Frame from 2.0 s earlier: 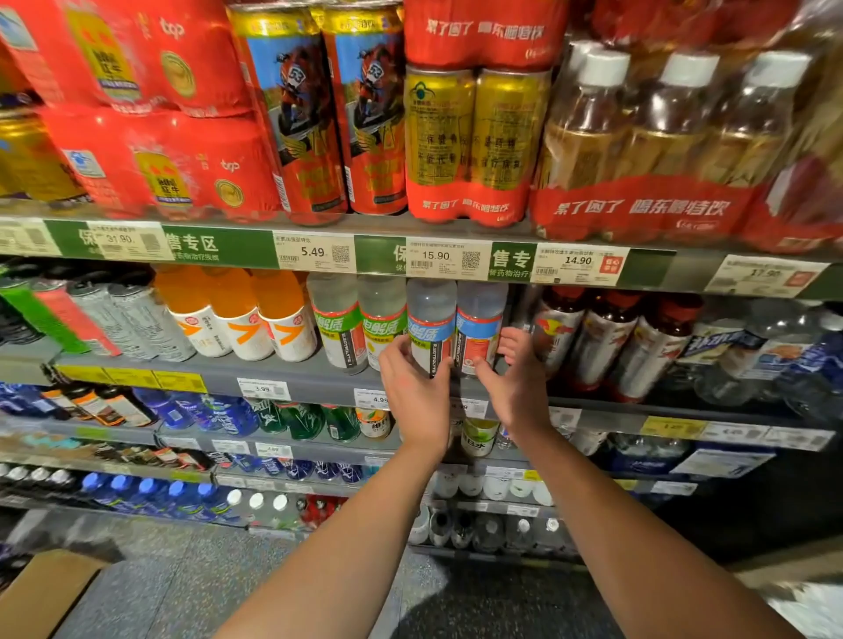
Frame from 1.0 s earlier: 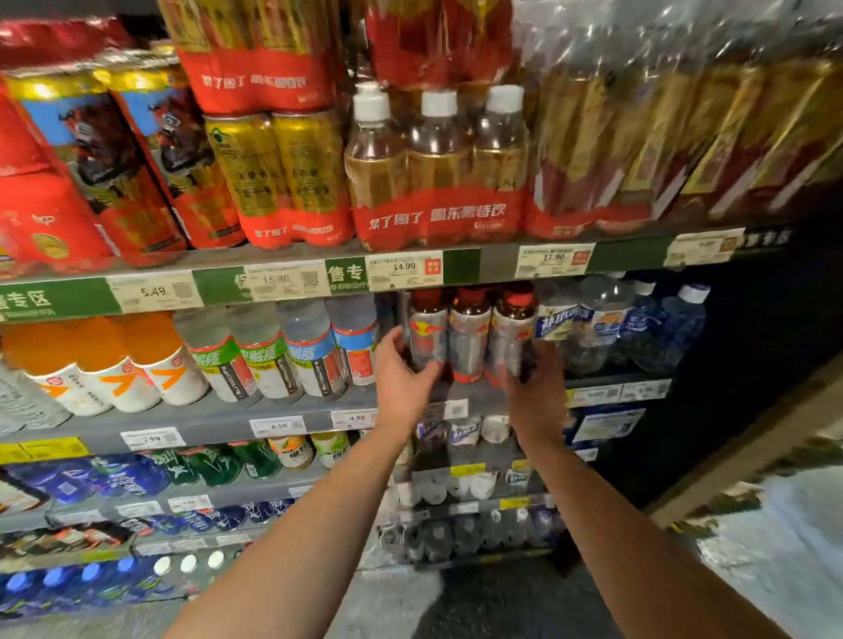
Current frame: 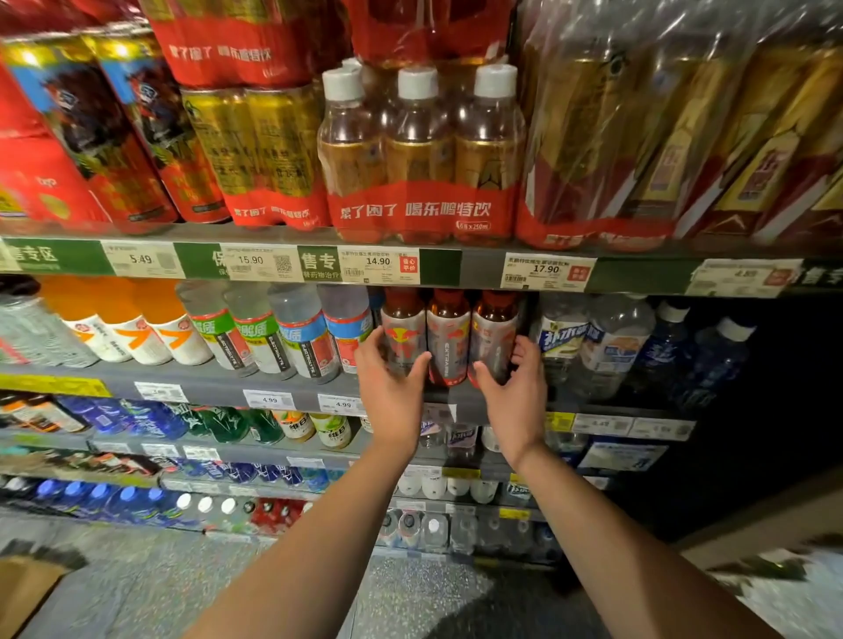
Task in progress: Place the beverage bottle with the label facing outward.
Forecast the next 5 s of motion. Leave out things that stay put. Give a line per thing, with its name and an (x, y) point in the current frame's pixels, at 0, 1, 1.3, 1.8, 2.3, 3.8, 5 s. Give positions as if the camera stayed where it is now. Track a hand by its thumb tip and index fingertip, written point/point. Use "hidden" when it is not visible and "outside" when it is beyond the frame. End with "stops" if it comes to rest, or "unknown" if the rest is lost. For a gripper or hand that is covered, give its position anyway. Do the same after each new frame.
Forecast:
clear bottle with blue and yellow label: (560, 336) (560, 333) (557, 335) (559, 334) (547, 346) stops
clear bottle with white and orange label: (611, 347) (610, 345) (606, 347) (614, 352) (593, 349) stops
blue-label white-capped bottle: (657, 348) (657, 348) (657, 348) (657, 348) (657, 348) (663, 361) (644, 365)
left hand: (428, 353)/(388, 330) (576, 370)/(533, 331) (580, 356)/(534, 323) (583, 359)/(534, 323) (568, 376)/(520, 340) (664, 400)/(633, 351) (454, 510)/(436, 486)
right hand: (480, 364)/(513, 339) (579, 379)/(622, 358) (579, 374)/(629, 362) (584, 380)/(637, 365) (568, 382)/(608, 360) (692, 399)/(723, 372) (516, 518)/(536, 504)

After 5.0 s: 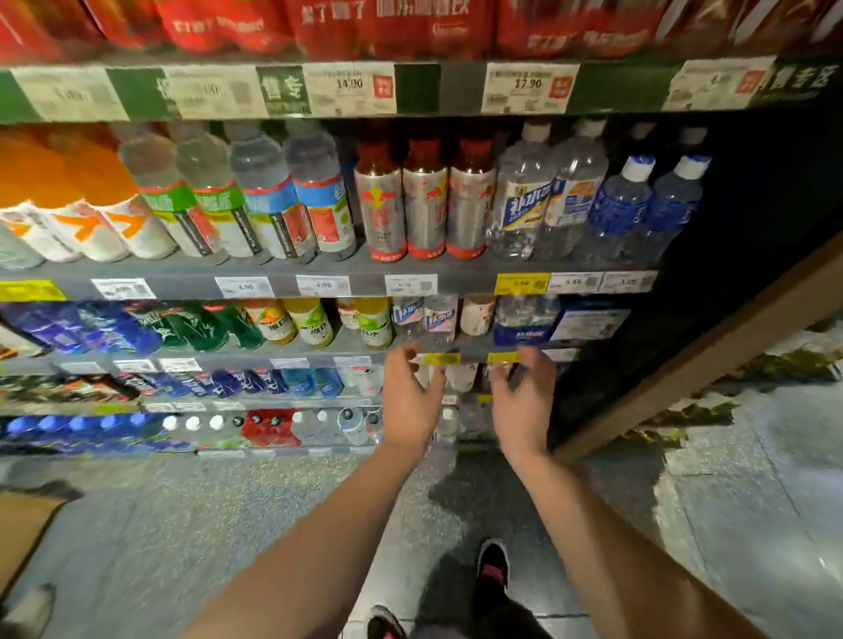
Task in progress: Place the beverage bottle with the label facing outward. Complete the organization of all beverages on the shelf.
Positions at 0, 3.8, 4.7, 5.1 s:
left hand: (441, 366)/(422, 348) (358, 317)/(334, 307) (367, 334)/(343, 317) (373, 329)/(347, 312)
right hand: (497, 369)/(515, 357) (363, 317)/(398, 321) (387, 329)/(396, 331) (380, 333)/(398, 326)

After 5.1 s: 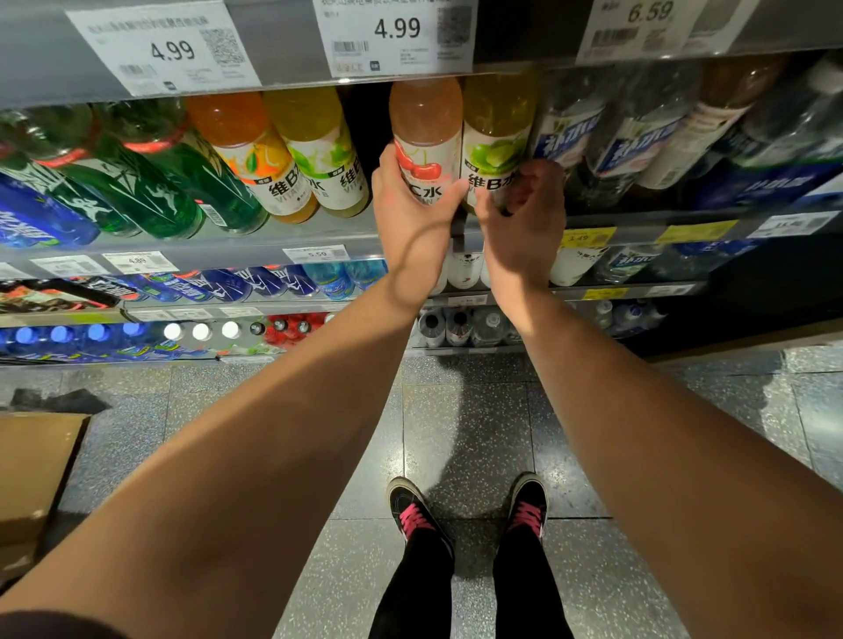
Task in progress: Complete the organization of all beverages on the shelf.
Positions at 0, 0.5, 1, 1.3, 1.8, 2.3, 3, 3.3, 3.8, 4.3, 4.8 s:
cherry-label pink drink bottle: (427, 142) (433, 164) stops
orange-label drink bottle: (257, 158) (257, 158) (265, 157) (267, 155) (290, 149) (302, 156) (307, 173) stops
pomelo-label yellow drink bottle: (320, 152) (320, 152) (329, 153) (332, 153) (355, 154) (373, 159) (379, 177) stops
green bottle with red ring: (191, 167) (191, 167) (191, 167) (191, 167) (191, 167) (191, 167) (191, 167) (199, 169) (213, 173) (246, 174) (262, 179)
green bottle with red ring: (112, 175) (112, 175) (112, 175) (112, 175) (112, 175) (112, 175) (112, 175) (117, 177) (150, 177) (176, 179) (186, 180)
blue bottle with green-accent label: (33, 213) (33, 213) (33, 213) (33, 213) (33, 213) (33, 213) (33, 213) (33, 213) (33, 213) (33, 213) (14, 194)
left hand: (469, 184)/(412, 152) (320, 202)/(272, 185) (306, 191)/(251, 171) (307, 194)/(253, 175) (329, 193)/(290, 172) (347, 212)/(299, 173) (175, 209)/(114, 207) (168, 198)/(107, 191) (181, 205)/(147, 181) (194, 221)/(174, 192) (41, 212)/outside
right hand: (482, 191)/(514, 177) (371, 206)/(399, 198) (300, 193)/(364, 163) (308, 191)/(364, 177) (331, 199)/(393, 186) (353, 207)/(409, 197) (225, 226)/(262, 217) (195, 203)/(251, 170) (196, 209)/(250, 190) (218, 209)/(267, 199) (78, 228)/(128, 188)

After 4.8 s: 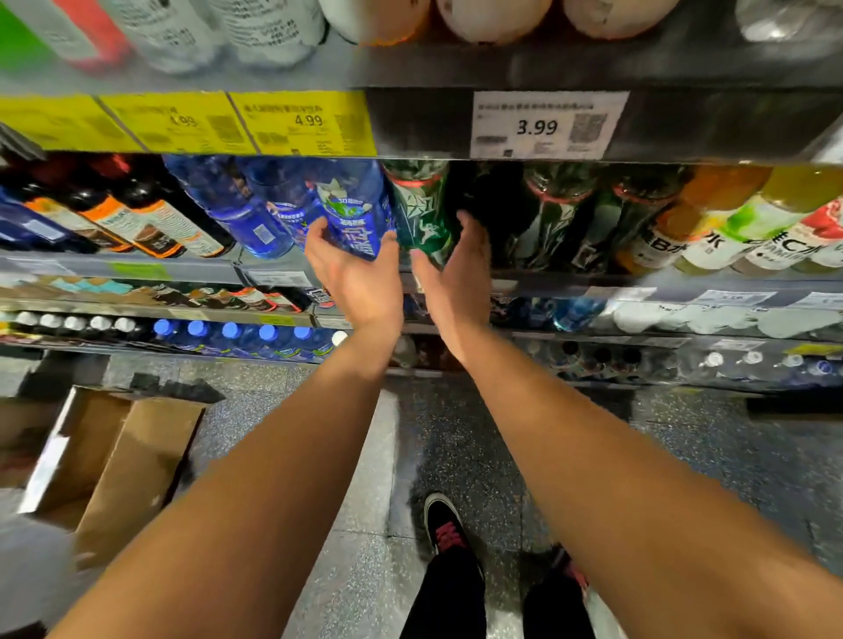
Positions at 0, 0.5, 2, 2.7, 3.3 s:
green bottle with red ring: (421, 208) (443, 207) (494, 213) stops
blue bottle with green-accent label: (352, 211) (365, 205) (424, 210) stops
blue bottle with purple-accent label: (290, 202) (290, 202) (290, 202) (326, 209) (342, 210)
blue drink bottle: (237, 208) (237, 208) (232, 206) (264, 209) (284, 208)
left hand: (392, 232)/(332, 226) (392, 222)/(346, 217) (274, 238)/(214, 222) (295, 246)/(263, 216) (318, 248)/(281, 208)
right hand: (416, 250)/(459, 214) (413, 234)/(466, 224) (311, 254)/(346, 226) (313, 235)/(363, 221) (334, 240)/(373, 235)

